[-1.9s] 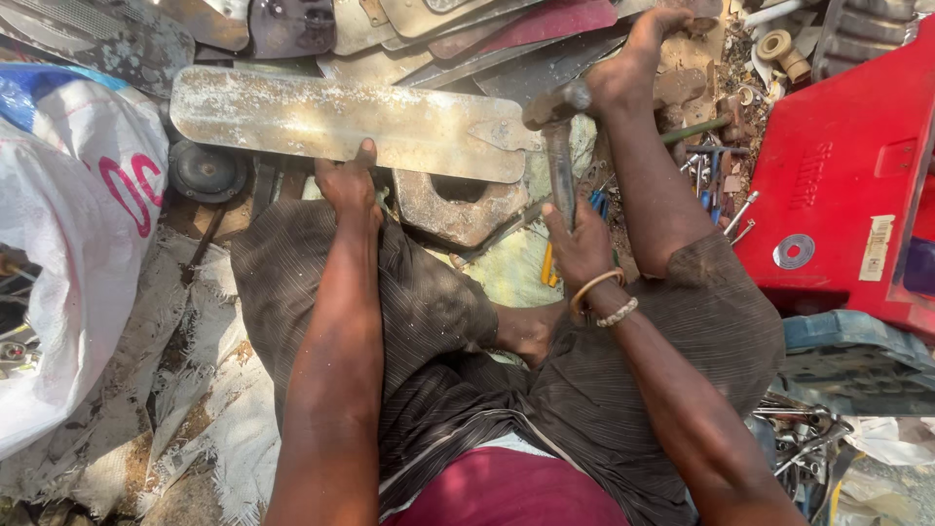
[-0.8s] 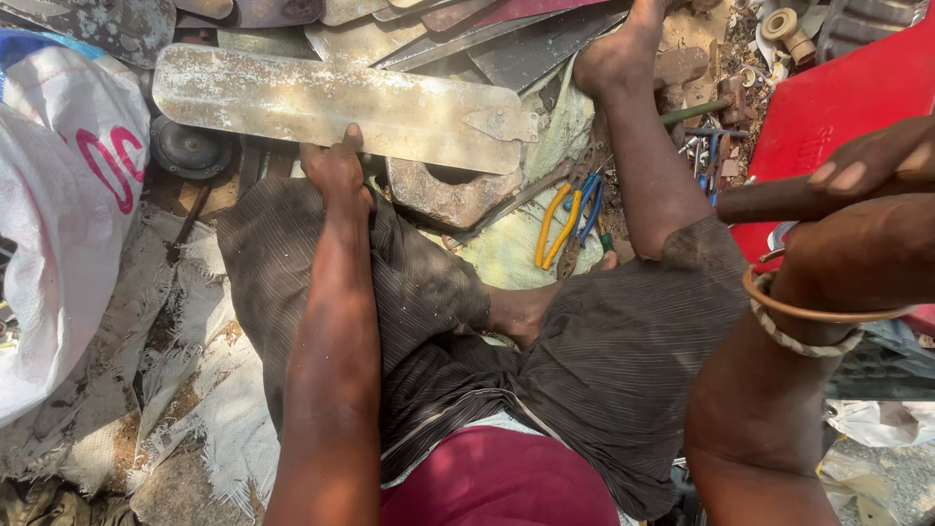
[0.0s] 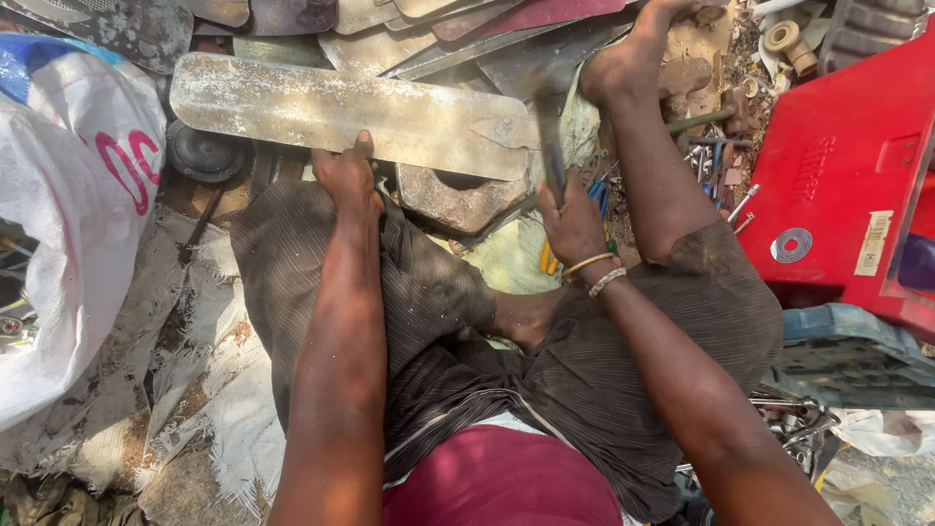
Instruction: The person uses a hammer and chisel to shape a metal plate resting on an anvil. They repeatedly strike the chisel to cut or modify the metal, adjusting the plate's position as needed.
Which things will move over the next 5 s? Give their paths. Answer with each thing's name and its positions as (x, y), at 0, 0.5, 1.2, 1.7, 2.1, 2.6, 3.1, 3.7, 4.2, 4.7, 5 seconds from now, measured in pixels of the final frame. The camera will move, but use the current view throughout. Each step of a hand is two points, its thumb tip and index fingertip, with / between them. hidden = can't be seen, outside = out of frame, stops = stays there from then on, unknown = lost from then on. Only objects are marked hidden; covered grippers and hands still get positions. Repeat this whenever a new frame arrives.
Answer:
long pale metal fan blade: (354, 117) (372, 121) (397, 147) (382, 117) (412, 120) (414, 122) (449, 87) (368, 98) (333, 73) (354, 73) (345, 63)
steel-handled hammer: (552, 149) (617, 212) (547, 204) (537, 180) (556, 316) (540, 330) (523, 333) stops
steel chisel: hidden hidden hidden hidden hidden hidden (354, 123) (291, 200) (392, 42) (394, 22) (383, 18)
left hand: (364, 133)/(344, 139) (350, 128)/(318, 133) (384, 128)/(330, 114) (380, 129)/(362, 132) (349, 136)/(324, 147) (265, 200)/(255, 205) (375, 152)/(345, 147) (283, 199)/(311, 199) (422, 64)/(408, 40) (416, 33)/(410, 7) (407, 31)/(401, 8)
right hand: (539, 181)/(561, 171) (597, 242)/(596, 260) (531, 229)/(533, 236) (524, 226)/(538, 244) (529, 327)/(529, 326) (541, 302)/(576, 255) (575, 148)/(571, 133) (496, 185)/(505, 147) (437, 174)/(449, 101) (449, 151)/(462, 97) (464, 152)/(470, 90)

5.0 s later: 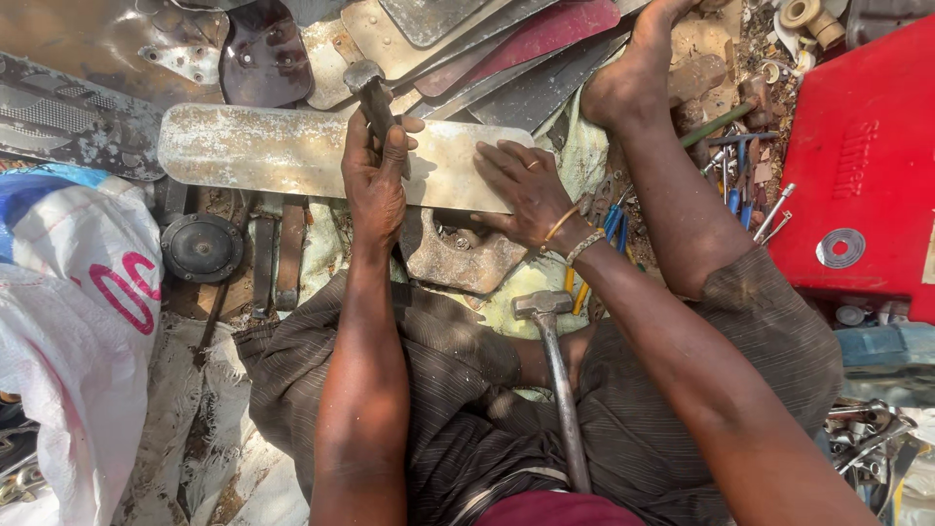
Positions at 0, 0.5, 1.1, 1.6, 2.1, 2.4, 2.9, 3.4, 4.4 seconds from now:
long pale metal fan blade: (342, 153) (321, 135) (325, 156) (325, 186) stops
steel-handled hammer: (560, 380) (560, 380) (560, 380) (555, 374) (578, 369) (911, 197) outside (894, 110) (591, 350)
steel chisel: (377, 111) (382, 94) (432, 135) (440, 125) (466, 134) (469, 140) (465, 140) (455, 150) (398, 133)
left hand: (405, 124)/(394, 92) (405, 121)/(394, 84) (460, 144)/(443, 109) (465, 142)/(453, 111) (475, 143)/(474, 120) (478, 150)/(474, 119) (471, 150)/(469, 120) (482, 162)/(465, 147) (407, 124)/(413, 115)
right hand: (479, 216)/(477, 152) (480, 201)/(468, 152) (462, 215)/(455, 166) (537, 400)/(553, 347) (556, 357)/(553, 352) (768, 247)/(836, 176) (840, 178)/(889, 118) (722, 204)/(752, 161) (571, 356)/(578, 363)

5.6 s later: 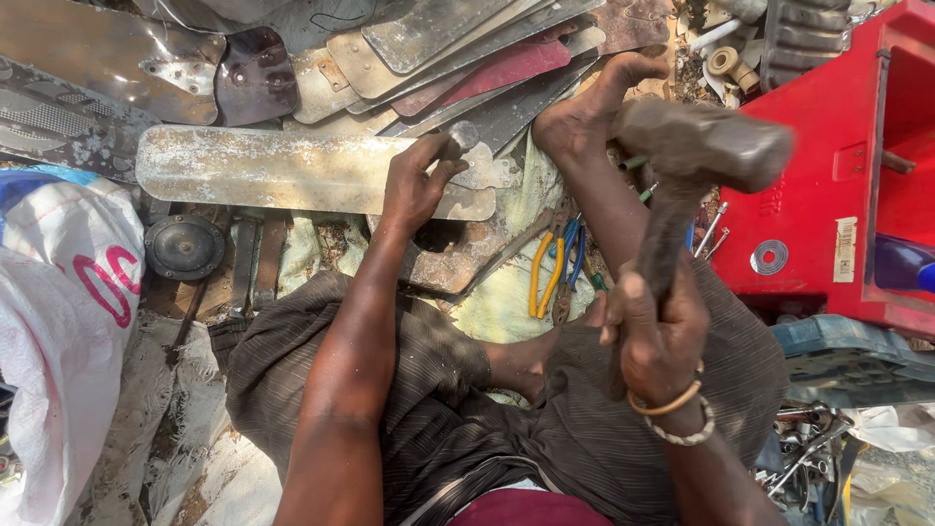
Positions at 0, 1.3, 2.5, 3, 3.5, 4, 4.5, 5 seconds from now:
long pale metal fan blade: (316, 171) (316, 171) (366, 135) (426, 146) (395, 120) (374, 116) (310, 73) (296, 86)
steel-handled hammer: (665, 241) (554, 355) (594, 334) stops
steel chisel: (454, 149) (364, 128) (342, 216) (373, 221) (380, 201) (390, 203) (373, 186) (356, 192)
left hand: (461, 164)/(455, 140) (381, 110)/(385, 122) (307, 143)/(315, 164) (340, 129)/(336, 141) (367, 125)/(352, 124) (373, 140)/(352, 119) (372, 144)/(339, 138) (380, 145)/(343, 135)
right hand: (634, 283)/(627, 278) (538, 349)/(541, 366) (549, 129)/(545, 140) (603, 184)/(596, 188) (556, 189)/(545, 194) (520, 181)/(515, 188) (496, 189)/(511, 167) (489, 202)/(502, 174)

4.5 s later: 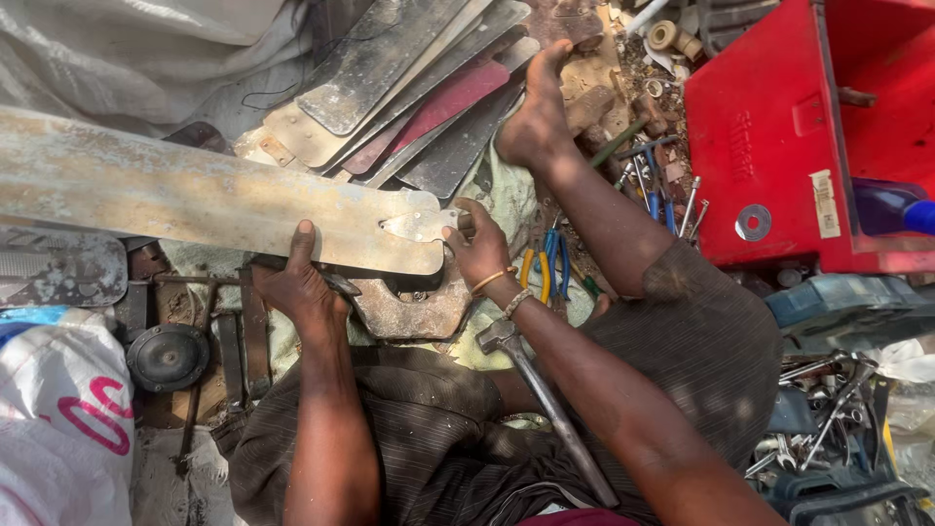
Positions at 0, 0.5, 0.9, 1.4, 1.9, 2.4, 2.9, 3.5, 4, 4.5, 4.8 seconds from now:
long pale metal fan blade: (205, 197) (192, 217) (299, 220) (301, 213) (306, 214) (253, 183) (219, 186) (244, 167) (245, 162) (197, 196) (168, 211)
steel-handled hammer: (544, 397) (544, 397) (544, 397) (544, 397) (544, 397) (544, 397) (538, 376) (635, 246) (529, 247) (482, 278) (447, 277)
steel chisel: (310, 275) (292, 288) (322, 290) (333, 279) (329, 282) (308, 257) (325, 266) (326, 252) (320, 253) (282, 272) (273, 276)
left hand: (295, 237)/(262, 237) (302, 238)/(264, 235) (318, 213)/(280, 199) (314, 201)/(282, 190) (313, 216)/(285, 206) (303, 220)/(274, 213) (321, 220)/(293, 219) (335, 215)/(296, 209) (343, 213)/(303, 209) (291, 223)/(261, 237) (281, 240)/(231, 262)
right hand: (435, 238)/(444, 213) (431, 254)/(436, 223) (404, 283)/(417, 223) (402, 296)/(415, 222) (404, 296)/(414, 226) (402, 286)/(416, 210) (520, 386)/(530, 351) (593, 292)/(615, 236) (520, 285)/(538, 242) (492, 304)/(506, 266) (467, 297)/(484, 258)

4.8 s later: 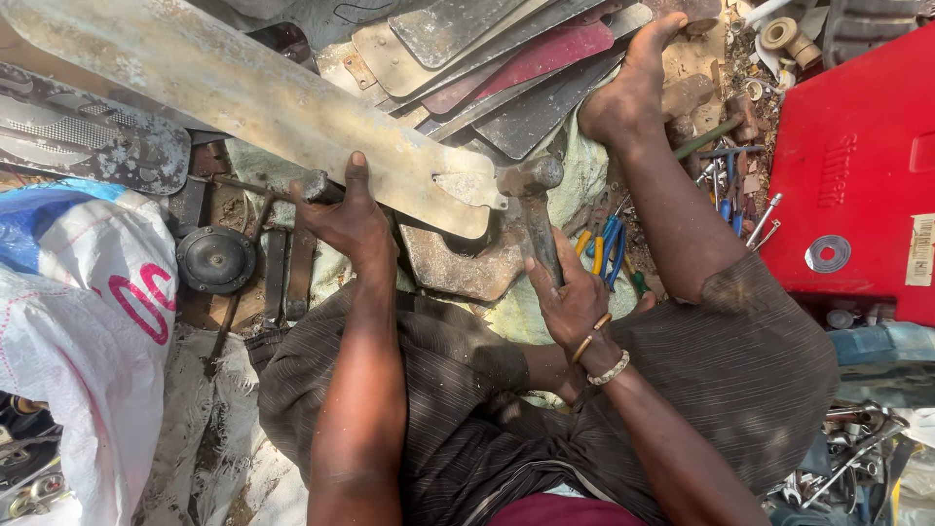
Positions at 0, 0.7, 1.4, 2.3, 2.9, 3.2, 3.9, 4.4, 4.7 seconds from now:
long pale metal fan blade: (256, 99) (276, 112) stops
steel-handled hammer: (542, 237) (532, 220) (526, 221) (522, 223) (837, 217) (540, 209) (917, 225) (665, 140) (842, 147)
steel chisel: (336, 196) (321, 184) (463, 154) (464, 156) (476, 168) (479, 180) (461, 152) (476, 165) (471, 150)
left hand: (353, 160)/(297, 172) (355, 159)/(323, 158) (480, 160)/(471, 132) (482, 163)/(474, 142) (483, 176)/(477, 162) (504, 194)/(508, 172) (475, 161)/(464, 151) (482, 169)/(474, 151) (481, 162)/(472, 152)
right hand: (527, 263)/(553, 227) (527, 255)/(543, 212) (522, 256)/(541, 214) (521, 259)/(540, 218) (721, 178)/(792, 117) (528, 237)/(547, 177) (801, 260)/(853, 197) (605, 157)/(616, 115) (685, 155)/(736, 109)

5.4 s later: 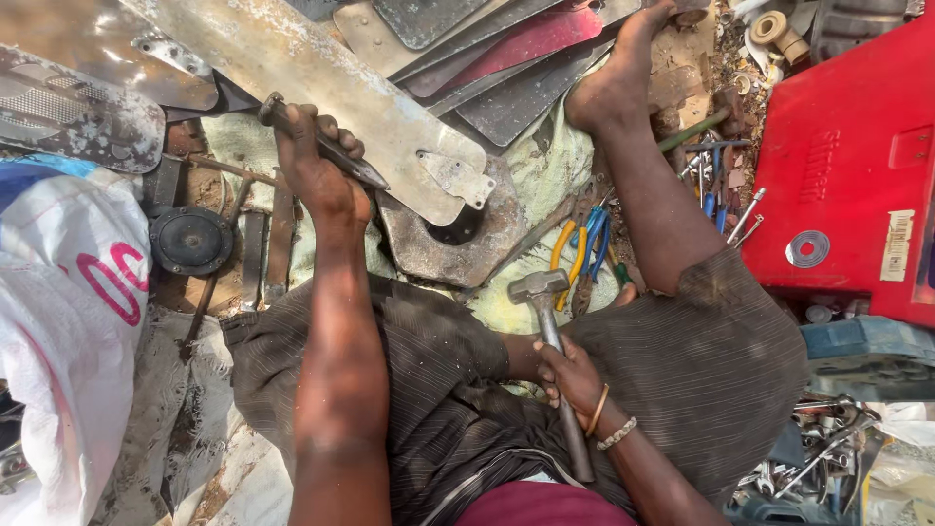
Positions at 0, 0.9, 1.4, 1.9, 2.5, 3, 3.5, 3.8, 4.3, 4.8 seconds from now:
long pale metal fan blade: (314, 80) (314, 80) (325, 58) (374, 64) (278, 71) (277, 68) (281, 80) (284, 88) (279, 94) (280, 96)
steel-handled hammer: (557, 359) (546, 350) (559, 363) (559, 363) (559, 363) (559, 363) (610, 267) (544, 167) (516, 208) (518, 209)
steel chisel: (327, 146) (394, 184) (345, 184) (366, 185) (336, 157) (322, 153) (323, 141) (321, 146) (328, 161) (284, 176)
left hand: (296, 105)/(319, 110) (387, 156)/(390, 157) (333, 140)/(323, 145) (360, 139)/(351, 145) (365, 135)/(339, 138) (350, 127)/(323, 135) (346, 123)/(320, 133) (344, 129)/(314, 132) (353, 136)/(329, 148) (306, 152)/(280, 146)
right hand: (536, 343)/(539, 344) (498, 293)/(506, 273) (534, 218)/(539, 218) (512, 196)/(531, 184) (518, 152)/(525, 133) (521, 186)/(546, 165) (589, 302)/(612, 265) (519, 181)/(552, 134) (506, 235)/(523, 207) (514, 240)/(530, 211)

